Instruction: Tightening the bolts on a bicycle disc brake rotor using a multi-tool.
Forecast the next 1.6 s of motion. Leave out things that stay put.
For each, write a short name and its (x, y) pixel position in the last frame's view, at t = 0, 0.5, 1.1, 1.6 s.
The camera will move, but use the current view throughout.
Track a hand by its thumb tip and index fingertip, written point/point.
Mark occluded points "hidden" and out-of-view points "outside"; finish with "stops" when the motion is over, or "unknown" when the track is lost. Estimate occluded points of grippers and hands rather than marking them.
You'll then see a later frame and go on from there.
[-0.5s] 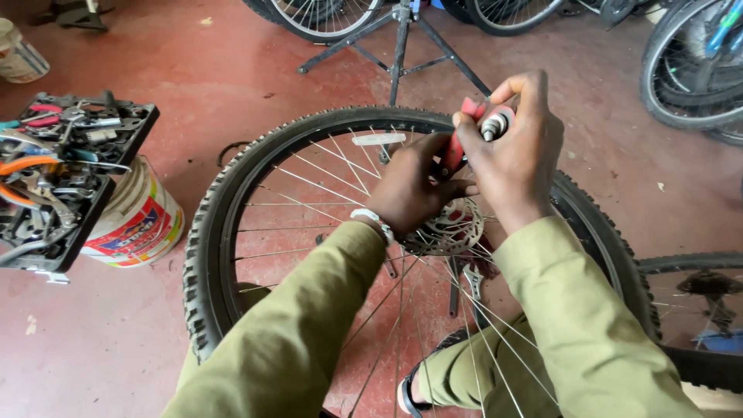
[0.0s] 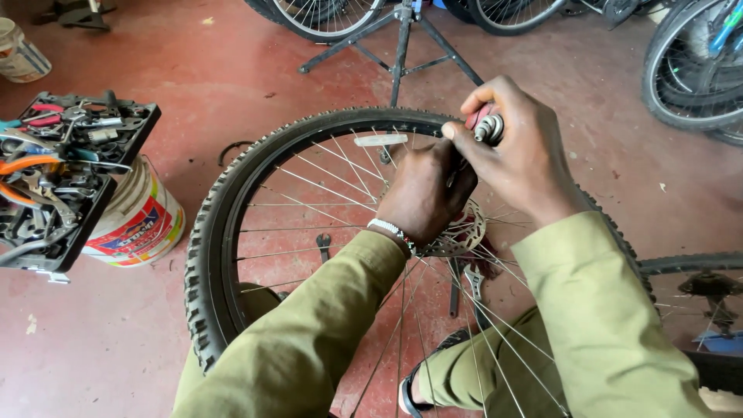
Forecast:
red and silver multi-tool: (481, 132) (471, 136) (460, 134) (468, 134)
left hand: (469, 171)/(459, 169) (464, 160)/(475, 129) (468, 163)/(471, 159) (465, 172)/(466, 132)
right hand: (452, 130)/(468, 116) (498, 123)/(476, 105) (467, 109)/(468, 96) (465, 98)/(494, 83)

